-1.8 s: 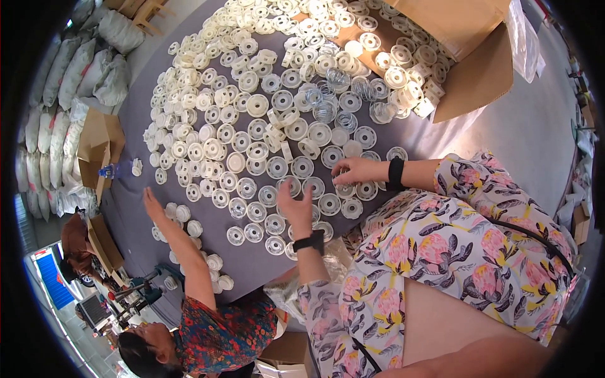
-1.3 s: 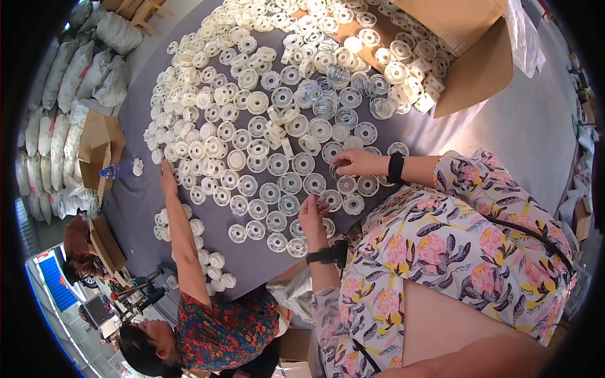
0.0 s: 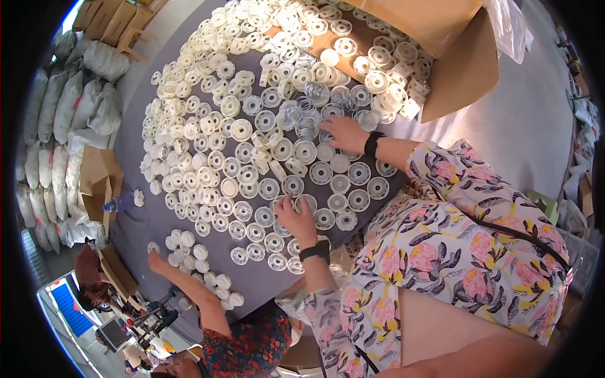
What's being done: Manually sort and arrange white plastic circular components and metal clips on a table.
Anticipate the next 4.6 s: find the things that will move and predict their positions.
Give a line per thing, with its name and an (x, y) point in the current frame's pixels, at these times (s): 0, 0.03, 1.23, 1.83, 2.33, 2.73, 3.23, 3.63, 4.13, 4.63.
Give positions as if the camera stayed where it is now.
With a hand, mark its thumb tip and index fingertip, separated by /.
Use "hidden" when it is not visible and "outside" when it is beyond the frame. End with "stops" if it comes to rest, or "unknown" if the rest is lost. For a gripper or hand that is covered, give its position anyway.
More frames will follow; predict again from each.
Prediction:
metal coil spring: (332, 113) (332, 113) (335, 179) (339, 191) (354, 188) (351, 195) (343, 204) (342, 222) hidden hidden
tangled bunch of metal springs: (307, 129) (307, 129) (307, 129) (307, 129) (307, 129) (307, 129) (307, 129) (307, 129) (302, 129) (329, 196)
left hand: (303, 197)/(291, 193) (304, 200)/(293, 195) (318, 221)/(302, 219) (337, 227)/(338, 219) (349, 214)/(332, 208) (343, 223)/(323, 215) (340, 233)/(321, 231) (355, 226)/(329, 223) (345, 227)/(323, 221) (337, 212)/(312, 202)
right hand: (331, 144)/(325, 128) (332, 143)/(325, 128) (337, 193)/(327, 177) (339, 206)/(333, 198) (356, 197)/(345, 182) (355, 207)/(344, 191) (348, 215)/(335, 200) (352, 225)/(335, 218) (309, 138)/(301, 122) (328, 182)/(323, 191)

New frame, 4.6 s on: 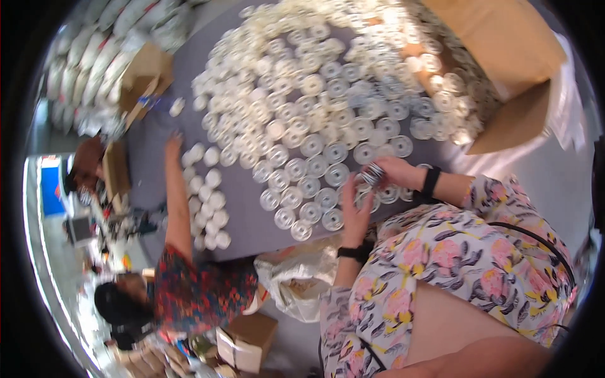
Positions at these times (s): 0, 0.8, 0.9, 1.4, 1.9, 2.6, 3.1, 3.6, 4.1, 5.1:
tangled bunch of metal springs: (372, 175) (330, 281) (332, 280) (331, 283) (270, 316) (328, 245) (367, 201) (360, 203) (415, 176) (410, 178)
left hand: (371, 194)/(353, 175) (339, 263)/(335, 255) (341, 263)/(340, 257) (329, 258)/(337, 259) (294, 290)/(289, 281) (333, 248)/(332, 233) (360, 222)/(354, 205) (352, 224)/(348, 212) (386, 217)/(373, 198) (381, 189)/(385, 191)
right hand: (374, 165)/(365, 171) (333, 235)/(331, 233) (332, 234)/(330, 235) (335, 229)/(335, 237) (302, 280)/(302, 279) (341, 249)/(339, 233) (373, 217)/(367, 207) (364, 222)/(357, 211) (403, 175)/(402, 177) (402, 195)/(394, 182)

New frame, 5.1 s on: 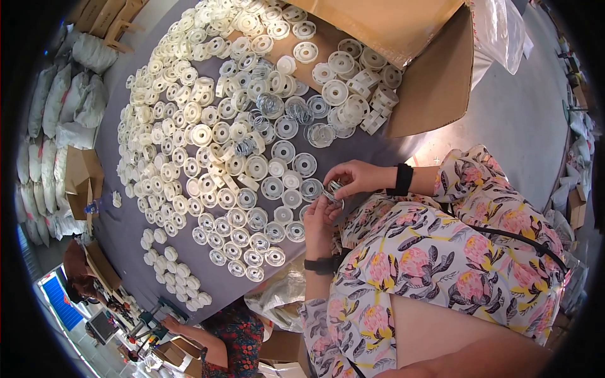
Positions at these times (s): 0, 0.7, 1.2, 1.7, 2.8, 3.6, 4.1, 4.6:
tangled bunch of metal springs: (333, 191) (342, 153) (337, 160) (332, 177) (323, 173) (326, 179) (345, 153) (338, 159)
metal coil spring: hidden hidden hidden hidden hidden hidden (298, 185) (272, 175)
left hand: (319, 196)/(324, 193) (321, 182)/(321, 187) (329, 172)/(315, 161) (332, 186)/(324, 175) (302, 172)/(318, 176) (323, 182)/(321, 170) (278, 186)/(298, 191) (280, 169)/(263, 162)
right hand: (337, 197)/(328, 185) (339, 154)/(340, 145) (339, 161)/(334, 156) (336, 172)/(331, 176) (337, 185)/(326, 166) (340, 190)/(328, 170) (343, 169)/(338, 151) (341, 173)/(335, 153)

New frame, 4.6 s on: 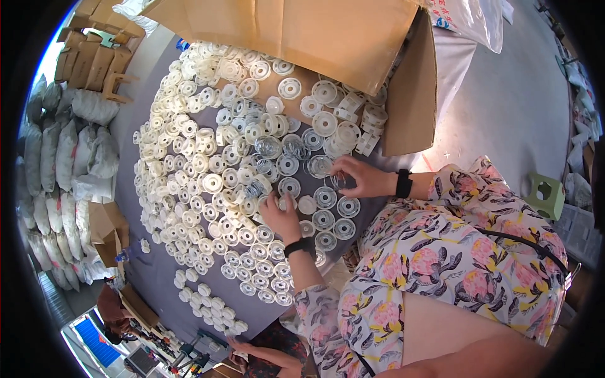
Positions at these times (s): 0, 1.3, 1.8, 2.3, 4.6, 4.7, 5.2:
tangled bunch of metal springs: (337, 180) (306, 210) (284, 225) hidden hidden hidden hidden
white woven sack: hidden hidden (298, 340) (298, 340) (320, 290) (318, 286) (305, 279)
left hand: (289, 196)/(272, 192) (294, 228)/(289, 220) (289, 289)/(283, 288) (335, 305)/(338, 305) (333, 267)/(330, 267) (334, 264)/(328, 266) (329, 288)/(328, 288)
right hand: (343, 192)/(333, 175) (307, 221)/(302, 203) (295, 231)/(282, 223) (315, 213)/(306, 202) (317, 294)/(310, 289) (323, 298)/(315, 292) (310, 302)/(304, 294)

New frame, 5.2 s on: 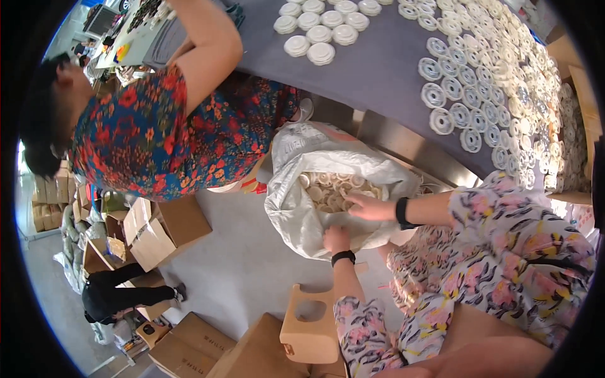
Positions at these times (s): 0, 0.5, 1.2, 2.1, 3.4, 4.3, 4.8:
white woven sack: (333, 191) (353, 172) (347, 189) stops
handful of white plastic caps: hidden hidden hidden (353, 184) (358, 196) (534, 104) (538, 97)
left hand: (342, 228)/(333, 228) (324, 169)/(312, 169) (328, 183)/(318, 176) (325, 171)/(318, 164) (360, 201)/(341, 187) (545, 97)/(533, 94) (542, 108)/(537, 93)
right hand: (350, 214)/(344, 199) (374, 162)/(376, 155) (360, 158)/(362, 152) (354, 176)/(347, 159) (364, 177)/(351, 178) (551, 105)/(543, 103) (551, 105)/(544, 104)

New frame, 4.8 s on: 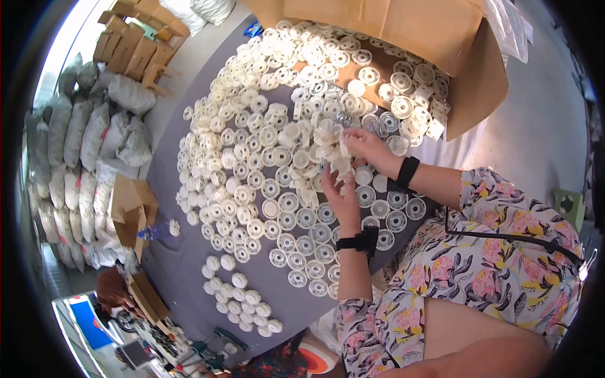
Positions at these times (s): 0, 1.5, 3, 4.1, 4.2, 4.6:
handful of white plastic caps: (332, 146) (317, 181) stops
small bunch of white plastic caps: hidden hidden (327, 145) (328, 231) (333, 230) (337, 232)
white plastic cap: hidden hidden hidden (299, 247) (283, 251) (282, 249)
left hand: (348, 175)/(327, 166) (335, 265)/(321, 260) (320, 272)/(310, 269) (303, 246)/(300, 245) (288, 248)/(279, 249) (290, 247)/(275, 246)
right hand: (346, 140)/(343, 135) (321, 256)/(322, 261) (333, 153)/(332, 138) (329, 237)/(324, 225) (334, 237)/(330, 226) (337, 234)/(338, 228)

